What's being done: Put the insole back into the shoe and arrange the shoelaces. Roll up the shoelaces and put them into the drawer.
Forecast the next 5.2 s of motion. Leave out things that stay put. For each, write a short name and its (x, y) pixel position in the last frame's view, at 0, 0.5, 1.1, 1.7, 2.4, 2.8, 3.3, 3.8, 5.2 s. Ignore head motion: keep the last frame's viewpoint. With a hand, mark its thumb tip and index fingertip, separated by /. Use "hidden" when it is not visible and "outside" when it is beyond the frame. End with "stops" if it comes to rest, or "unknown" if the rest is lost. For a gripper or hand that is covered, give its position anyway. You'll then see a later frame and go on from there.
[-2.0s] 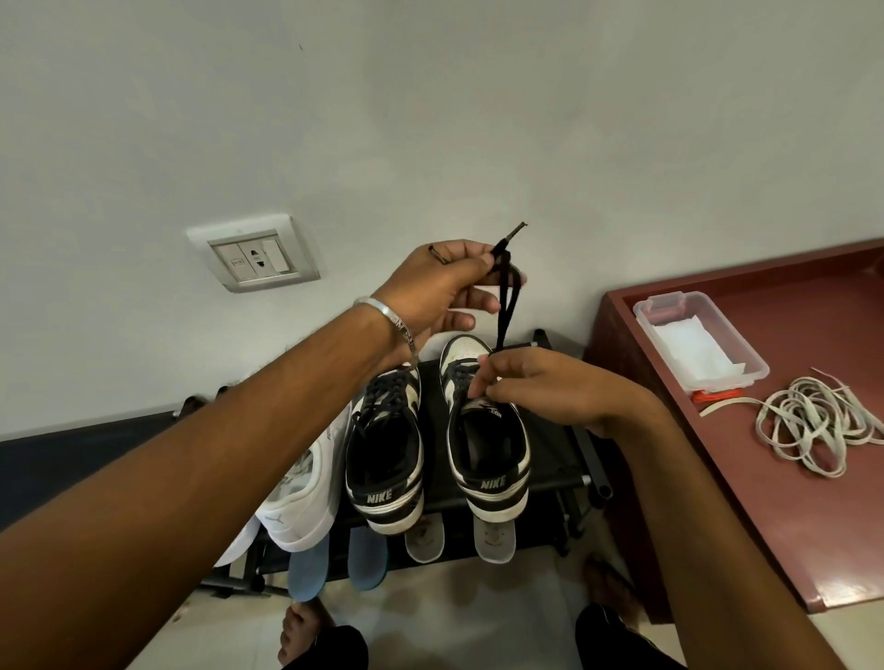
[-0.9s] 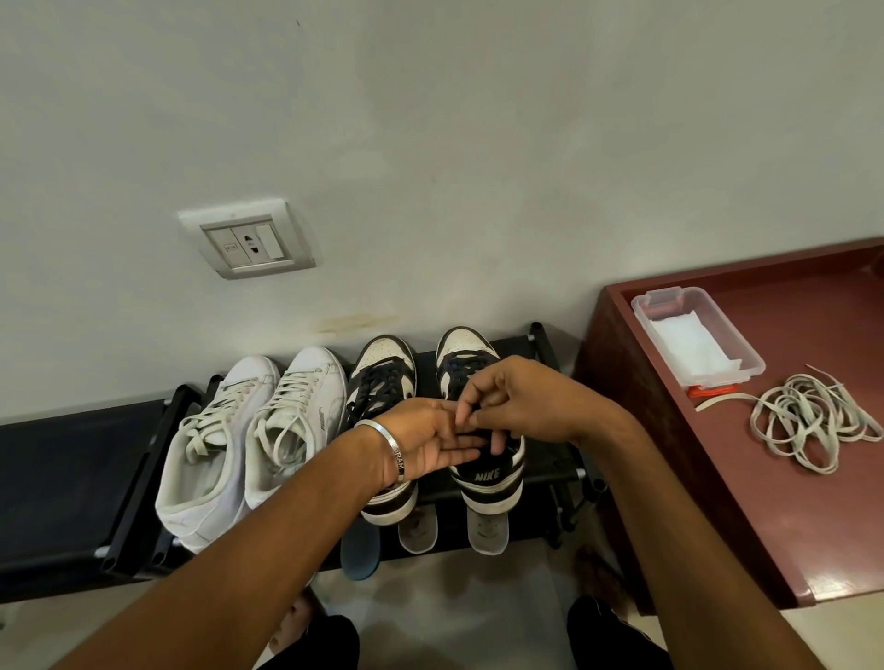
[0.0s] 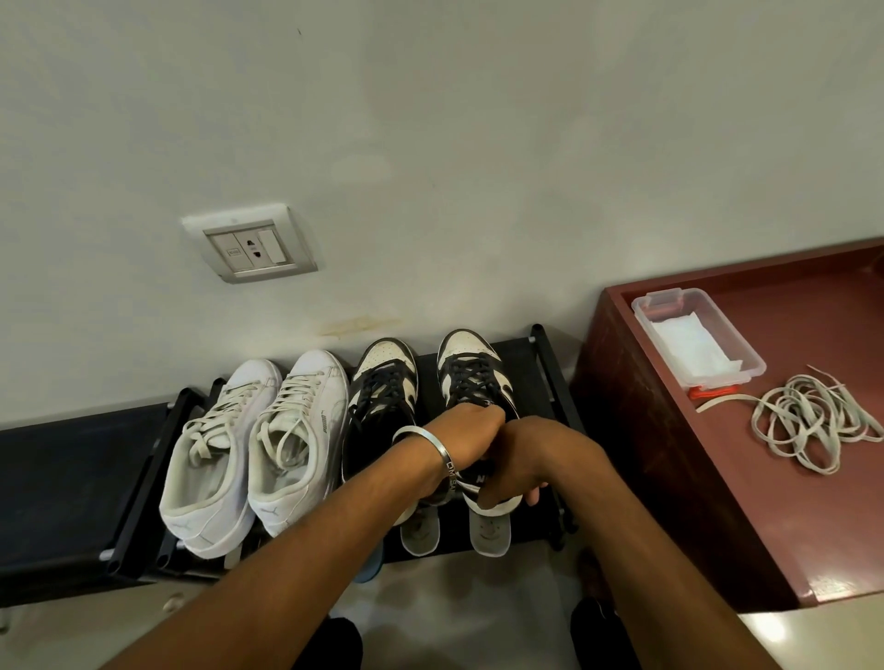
left hand: (496, 412)/(506, 436) (497, 403)/(501, 437) (475, 388)/(475, 420) (517, 476)/(443, 394) (510, 476)/(436, 395) (508, 473)/(427, 395) (486, 485)/(433, 424) (502, 563)/(485, 504) (678, 607)/(664, 537)
right hand: (483, 499)/(486, 469) (486, 495)/(476, 471) (484, 422)/(481, 419) (490, 399)/(486, 391) (498, 423)/(471, 394) (491, 417)/(471, 390) (504, 432)/(491, 419) (534, 536)/(514, 518) (787, 668)/(782, 585)

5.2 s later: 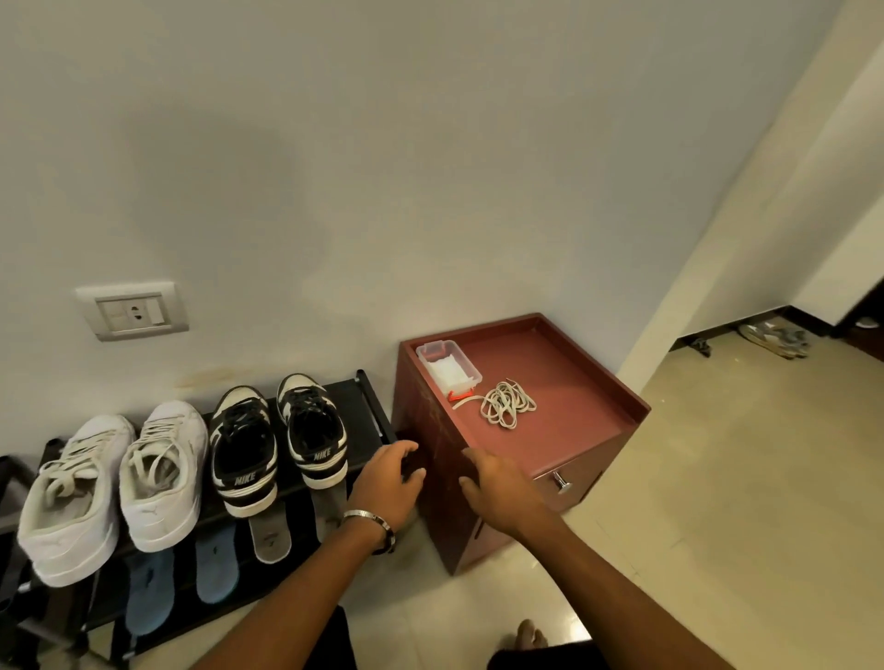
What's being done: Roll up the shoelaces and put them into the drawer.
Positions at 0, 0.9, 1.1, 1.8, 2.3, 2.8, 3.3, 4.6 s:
white shoelace: (497, 406) (497, 406) (494, 402) (493, 411) (498, 422) (511, 408) (492, 419) (492, 389)
left hand: (422, 466)/(416, 440) (488, 407)/(492, 398) (487, 401)/(491, 394) (493, 390)/(491, 387) (499, 394)/(495, 392) (461, 360)/(469, 353) (473, 370)/(481, 374) (425, 358)/(439, 361)
right hand: (460, 474)/(462, 448) (503, 417)/(501, 403) (496, 416)/(493, 402) (509, 400)/(506, 386) (499, 396)/(494, 382) (519, 402)/(514, 394) (506, 404)/(503, 399) (561, 379)/(558, 380)

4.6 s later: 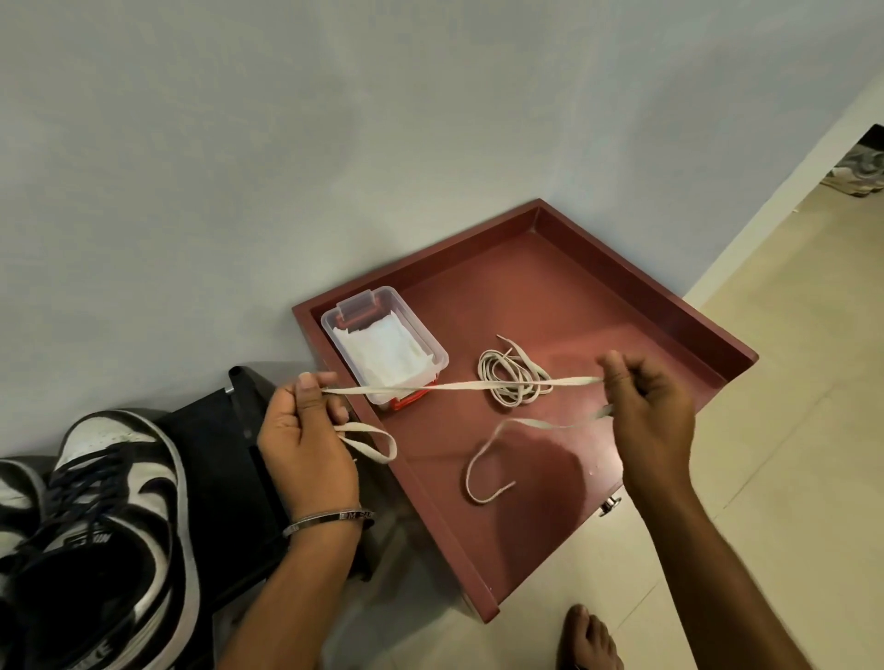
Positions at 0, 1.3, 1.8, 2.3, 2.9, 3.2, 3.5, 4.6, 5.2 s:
white shoelace: (467, 388) (482, 465) (494, 416) (491, 446) (510, 426) (496, 445) (487, 428) (457, 403) (470, 431)
left hand: (301, 375)/(334, 375) (442, 400)/(468, 375) (433, 401)/(456, 372) (444, 408)/(475, 398) (482, 449)/(501, 443) (476, 438)/(493, 428) (476, 434)/(494, 434) (452, 412)/(466, 378) (470, 423)/(494, 392)
right hand: (606, 355)/(599, 358) (449, 454)/(467, 353) (539, 388)/(547, 352) (467, 432)/(443, 419) (529, 373)/(520, 369) (489, 419)/(462, 406) (492, 400)/(481, 405) (455, 415)/(459, 418) (489, 406)/(473, 400)

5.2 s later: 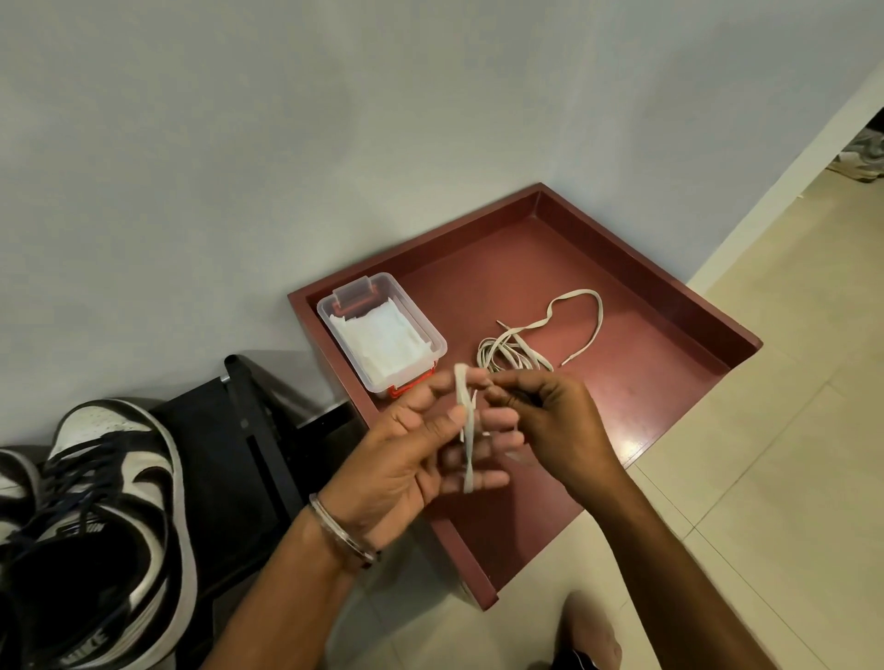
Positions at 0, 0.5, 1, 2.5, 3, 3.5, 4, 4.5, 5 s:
white shoelace: (468, 419) (412, 398) (493, 423) (423, 394) (458, 399) (492, 445) (455, 422) (472, 418) (474, 451)
left hand: (468, 411)/(493, 379) (408, 376)/(416, 339) (479, 438)/(505, 412) (398, 375)/(416, 337) (458, 399)/(477, 367) (482, 428)/(514, 402) (445, 398)/(473, 367) (447, 404)/(450, 382) (470, 443)/(475, 419)
right hand: (489, 393)/(472, 387) (448, 435)/(440, 433) (501, 379)/(504, 362) (463, 430)/(459, 431) (477, 389)/(465, 372) (500, 381)/(487, 380) (458, 413)/(441, 408) (478, 409)/(471, 400) (470, 428)/(465, 423)

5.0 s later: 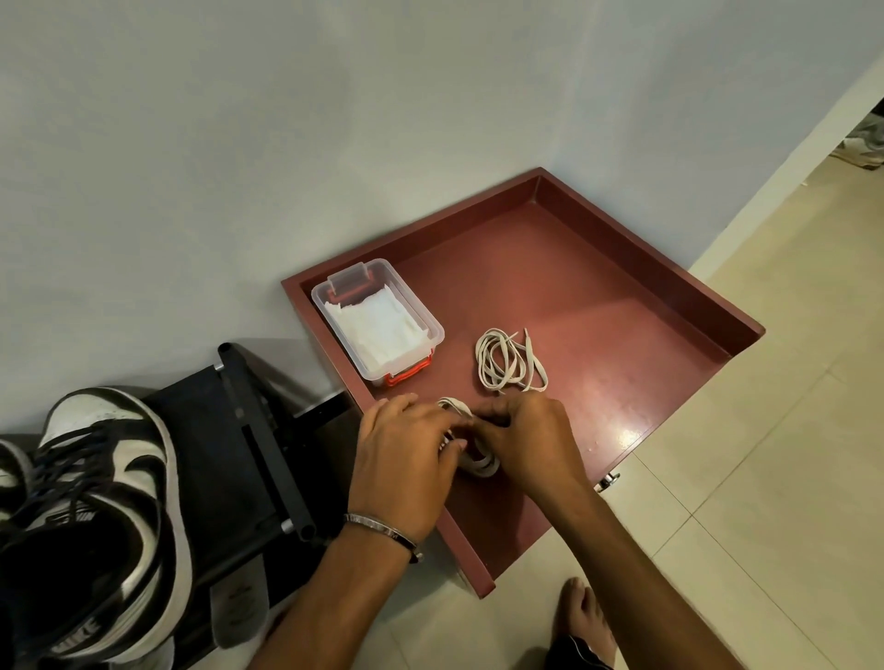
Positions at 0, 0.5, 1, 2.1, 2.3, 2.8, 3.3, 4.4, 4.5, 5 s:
white shoelace: (470, 438) (470, 444) (469, 449) (473, 460) stops
white shoelace: (508, 361) (508, 361) (508, 380) (507, 399) (510, 396) (509, 415) (451, 404) (526, 432) (504, 429) (418, 374)
left hand: (467, 431)/(472, 407) (466, 432)/(474, 414) (467, 426)/(473, 416) (472, 397)/(492, 386) (479, 403)/(500, 407) (471, 393)/(506, 387) (377, 353)/(392, 329) (493, 417)/(517, 416) (489, 415)/(517, 418) (377, 348)/(403, 325)
right hand: (467, 417)/(462, 411) (482, 419)/(475, 409) (517, 408)/(523, 392) (525, 358)/(515, 334) (522, 360)/(512, 335) (499, 383)/(483, 379) (459, 415)/(451, 415) (490, 381)/(494, 382) (493, 373)/(493, 380) (499, 398)/(488, 408)

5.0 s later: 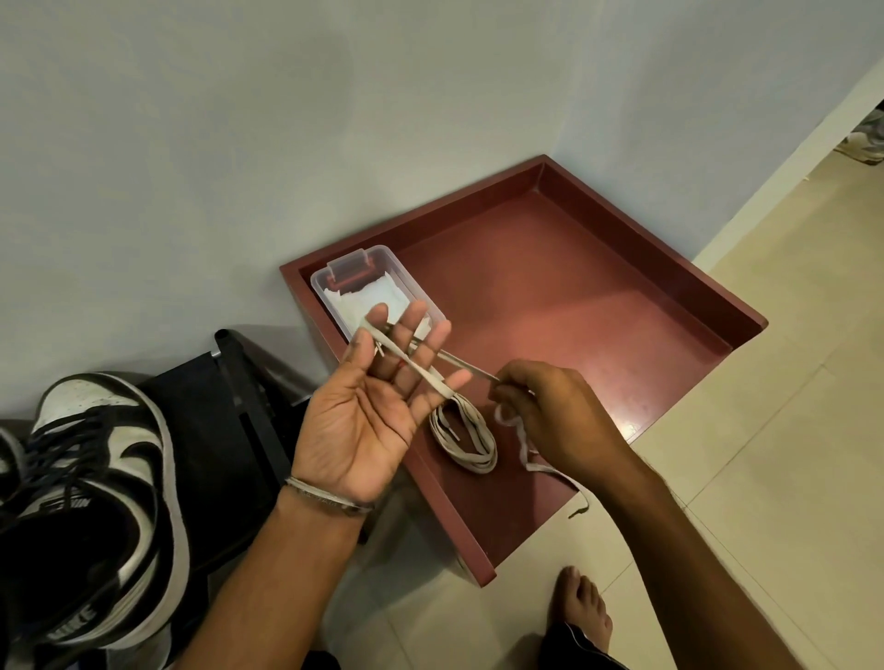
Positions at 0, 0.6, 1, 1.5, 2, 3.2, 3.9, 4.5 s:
white shoelace: (421, 362) (411, 367) (408, 365) (479, 382) (500, 404) (400, 354) (476, 379) (439, 378)
left hand: (380, 334)/(407, 311) (363, 335)/(386, 310) (376, 337)/(400, 312) (473, 382)/(488, 361) (490, 406)/(507, 393) (342, 327)/(393, 305) (478, 396)/(488, 380) (378, 327)/(456, 332)
right hand: (501, 388)/(491, 397) (459, 428)/(459, 435) (471, 421)/(468, 433) (485, 390)/(474, 409) (490, 371)/(496, 397) (469, 398)/(470, 407) (512, 340)/(492, 371) (493, 370)/(485, 378)

